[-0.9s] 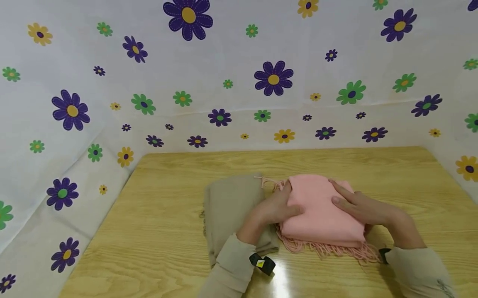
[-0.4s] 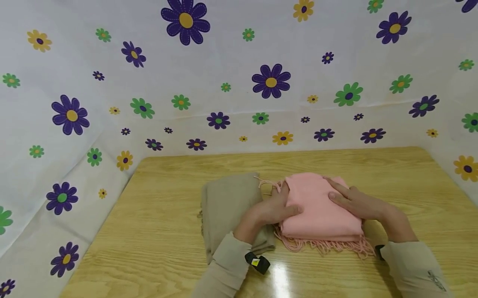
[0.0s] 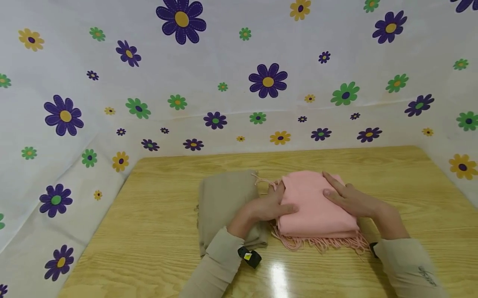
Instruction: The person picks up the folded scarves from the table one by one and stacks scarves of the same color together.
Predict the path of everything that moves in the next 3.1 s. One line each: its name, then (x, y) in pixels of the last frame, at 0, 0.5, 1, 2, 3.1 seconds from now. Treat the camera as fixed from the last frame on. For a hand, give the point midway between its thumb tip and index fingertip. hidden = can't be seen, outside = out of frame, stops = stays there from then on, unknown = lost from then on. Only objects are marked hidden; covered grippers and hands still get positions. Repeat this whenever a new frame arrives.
stack of folded pink fringed scarves: (315, 205) (310, 200) (308, 194) (314, 195) (303, 193)
left hand: (283, 186) (280, 182) (276, 177) (277, 188) (264, 182)

